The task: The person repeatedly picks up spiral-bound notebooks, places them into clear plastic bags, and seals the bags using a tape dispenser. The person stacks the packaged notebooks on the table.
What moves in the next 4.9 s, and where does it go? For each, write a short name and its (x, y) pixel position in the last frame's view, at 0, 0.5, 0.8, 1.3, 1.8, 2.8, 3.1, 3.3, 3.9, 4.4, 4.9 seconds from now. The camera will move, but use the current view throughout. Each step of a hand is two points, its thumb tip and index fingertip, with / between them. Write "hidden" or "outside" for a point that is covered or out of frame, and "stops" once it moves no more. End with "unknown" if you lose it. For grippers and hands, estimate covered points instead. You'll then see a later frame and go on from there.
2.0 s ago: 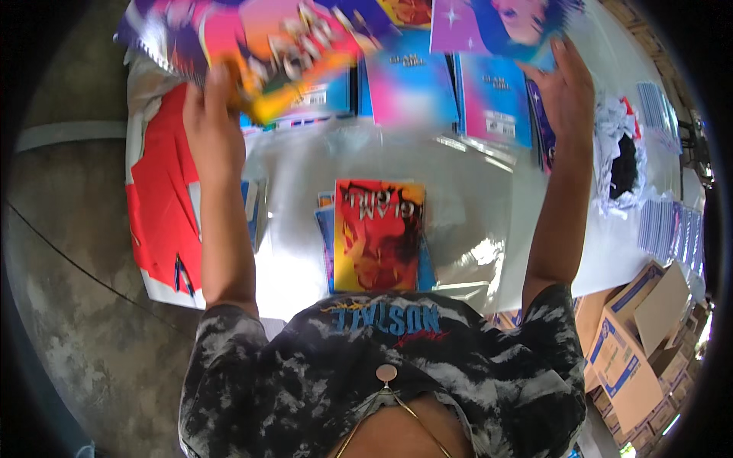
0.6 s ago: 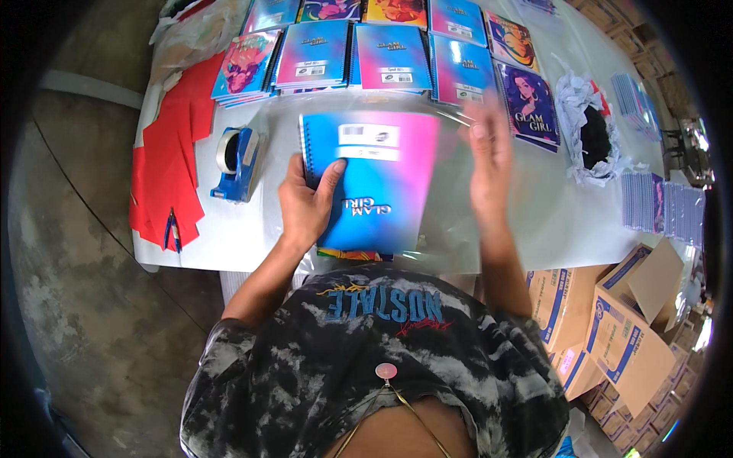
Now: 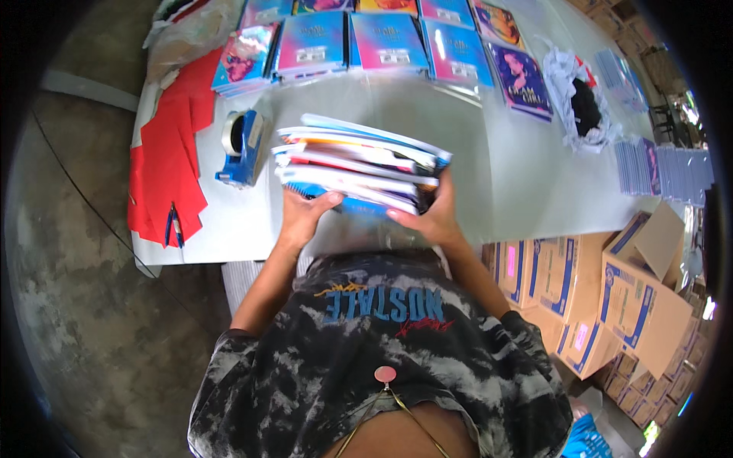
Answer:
stack of spiral notebooks: (362, 166) (388, 172) (389, 179) (377, 146) (370, 150) (379, 143) (379, 151) (379, 152) (377, 152) (384, 149) (389, 148)
clear plastic wrapping sheet: (378, 218) (378, 218) (378, 218) (378, 218) (379, 172) (390, 147) (397, 157) (400, 153) (394, 159) (387, 168) (382, 167)
left hand: (343, 194)/(318, 152) (363, 209)/(324, 141) (365, 213)/(345, 172) (360, 157)/(344, 168) (289, 161)/(277, 158) (362, 149)/(355, 158) (385, 170)/(385, 156) (377, 139)/(373, 115) (363, 153)/(355, 123) (389, 255)/(402, 202) (390, 259)/(399, 256)
right hand: (392, 204)/(417, 148) (444, 200)/(470, 131) (413, 206)/(435, 151) (394, 155)/(408, 164) (469, 160)/(477, 151) (418, 147)/(417, 155) (388, 161)/(384, 166) (368, 161)/(373, 161) (373, 157)/(374, 159) (377, 162)/(387, 172) (386, 172)/(379, 176)

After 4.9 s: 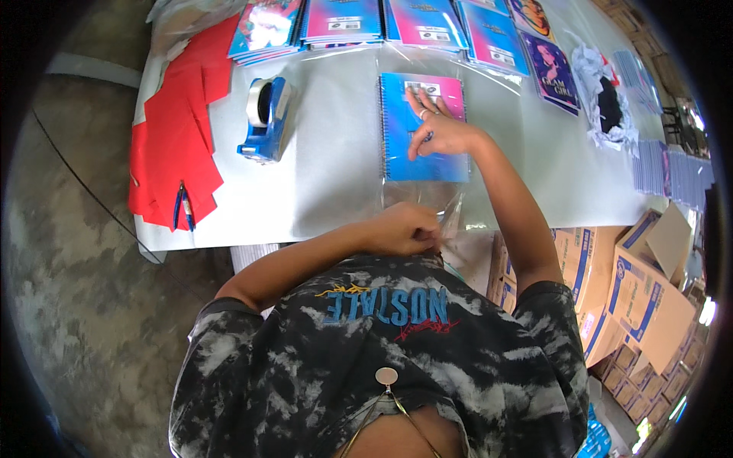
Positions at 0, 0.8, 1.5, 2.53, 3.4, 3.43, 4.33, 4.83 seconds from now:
stack of spiral notebooks: (424, 128) (415, 128) (404, 130) (429, 94) (426, 91) (427, 91) (421, 100) (420, 100)
clear plastic wrapping sheet: (424, 149) (413, 145) (410, 140) (442, 116) (442, 107) (443, 107) (436, 118) (418, 117)
left hand: (426, 245)/(435, 244) (198, 166)/(199, 173) (382, 122)/(356, 106) (358, 69)/(359, 49) (471, 121)/(412, 51) (463, 109)/(404, 46) (409, 122)/(428, 101) (238, 143)/(250, 151)
right hand: (421, 153)/(414, 157) (404, 151)/(405, 83) (424, 118)/(454, 95) (487, 80)/(491, 55) (424, 118)/(431, 79) (425, 117)/(429, 81) (439, 105)/(440, 97) (435, 109)/(440, 117)

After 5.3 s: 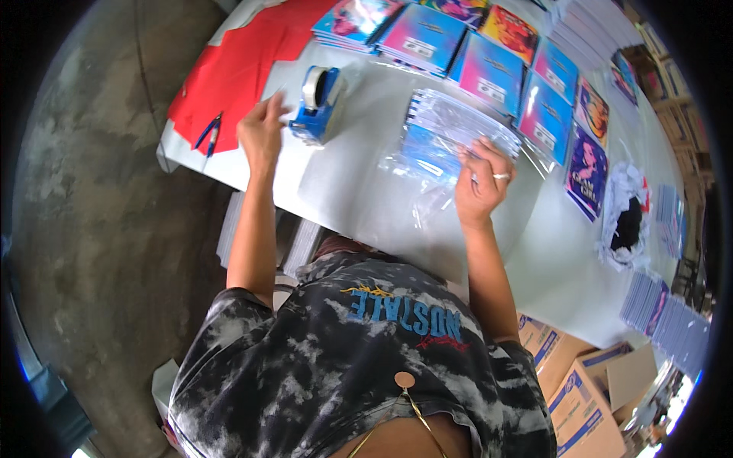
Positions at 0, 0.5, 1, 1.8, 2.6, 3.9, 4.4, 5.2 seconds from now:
stack of spiral notebooks: (456, 140) (442, 140) (435, 118) (448, 135) (452, 132) (444, 136) (445, 136) (441, 182)
clear plastic wrapping sheet: (447, 155) (440, 151) (434, 123) (454, 122) (459, 122) (444, 136) (445, 136) (441, 182)
left hand: (281, 103)/(290, 112) (426, 164)/(413, 185) (394, 127)/(406, 101) (395, 119)/(391, 85) (439, 105)/(449, 69) (304, 108)/(305, 124) (382, 116)/(383, 136) (397, 192)/(404, 141)
right hand: (463, 151)/(463, 161) (453, 165)/(454, 124) (483, 172)/(515, 132) (429, 160)/(437, 130) (442, 155)/(448, 131) (457, 154)/(456, 161) (460, 156)/(458, 163) (462, 222)/(492, 164)

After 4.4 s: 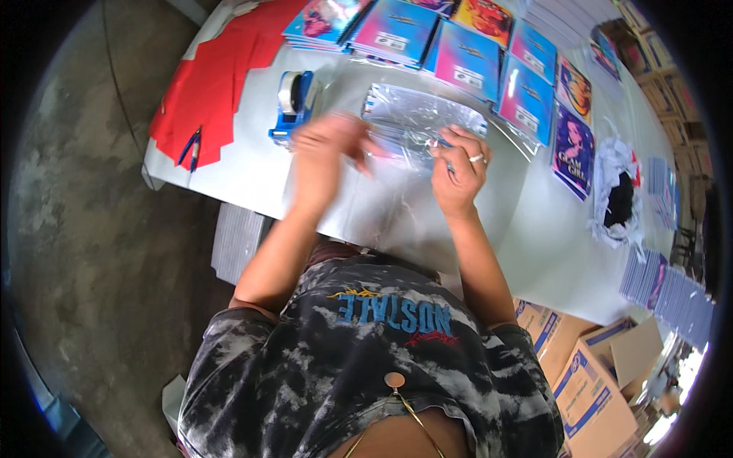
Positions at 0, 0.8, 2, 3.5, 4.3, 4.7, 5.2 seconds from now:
stack of spiral notebooks: (421, 128) (420, 175) (660, 291) hidden hidden hidden hidden
clear plastic wrapping sheet: (421, 128) (420, 175) (660, 291) hidden hidden hidden hidden
blue and pink spiral notebook: hidden hidden hidden (442, 160) (424, 114) hidden hidden
orange and purple illustrated notebook: hidden hidden hidden outside (410, 158) hidden hidden
multicolored portrait notebook: hidden hidden hidden hidden (405, 29) (404, 163) hidden
notebook with yellow portrait front and blue back: hidden hidden hidden (492, 64) (469, 59) (481, 22) (419, 142)
left hand: (354, 114)/(357, 134) (377, 189)/(381, 136) (587, 212)/(604, 208) outside (386, 39)/(381, 34) (365, 173)/(341, 178) (325, 42)/(304, 30)
right hand: (438, 147)/(436, 155) (444, 214)/(468, 153) (644, 274)/(661, 290) (480, 173)/(470, 161) (476, 77)/(501, 77) (505, 63)/(513, 53) (450, 158)/(445, 154)

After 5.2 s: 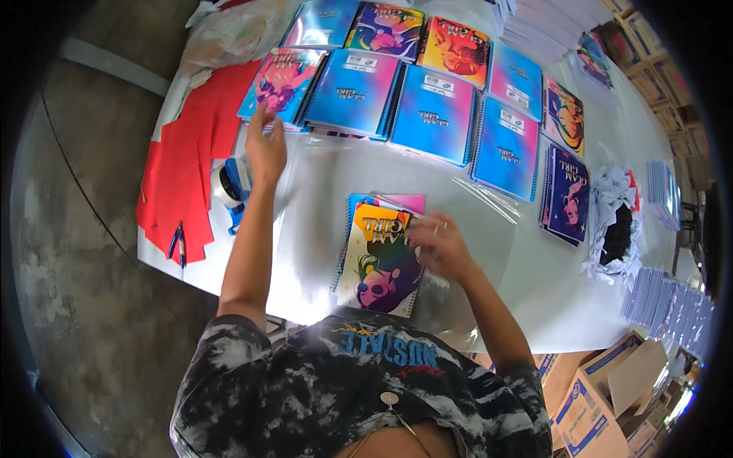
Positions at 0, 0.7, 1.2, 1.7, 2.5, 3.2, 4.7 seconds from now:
turquoise notebook with pink girl: (281, 84) (379, 257) (380, 254) (380, 254) (380, 254) hidden hidden
blue and pink spiral notebook: (321, 23) (321, 23) (319, 19) (351, 10) (386, 1) (344, 253) (382, 254)
red and yellow illustrated notebook: (455, 50) (455, 50) (450, 51) (491, 74) (485, 76) (472, 233) (457, 263)
left hand: (280, 122)/(256, 110) (340, 241)/(368, 234) (340, 33)/(327, 19) (385, 29)/(376, 13) (367, 3)/(364, 5) (306, 257)/(304, 245) (186, 280)/(201, 266)
right hand: (424, 242)/(417, 242) (492, 121)/(493, 108) (439, 69)/(485, 54) (514, 85)/(529, 92) (500, 77)/(513, 78) (500, 226)/(494, 201) (484, 263)/(485, 249)

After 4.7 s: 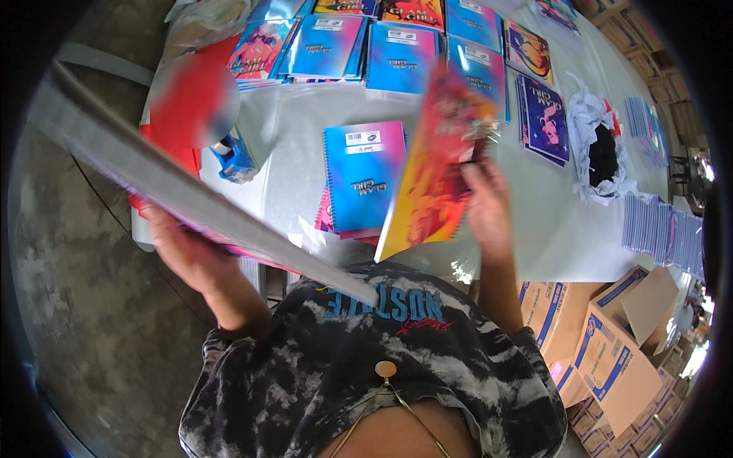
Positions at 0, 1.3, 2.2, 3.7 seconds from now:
stack of spiral notebooks: (362, 183) (362, 183) (380, 198) (383, 164)
green and pink portrait notebook: (189, 189) (399, 168) (399, 168) hidden
blue and pink spiral notebook: hidden (494, 53) (384, 203) hidden
left hand: (166, 201)/(181, 185) (372, 156)/(312, 97) (358, 171)/(345, 179) (359, 189)/(340, 180)
right hand: (470, 168)/(469, 156) (563, 60)/(566, 41) (400, 185)/(400, 181) (389, 194)/(406, 186)

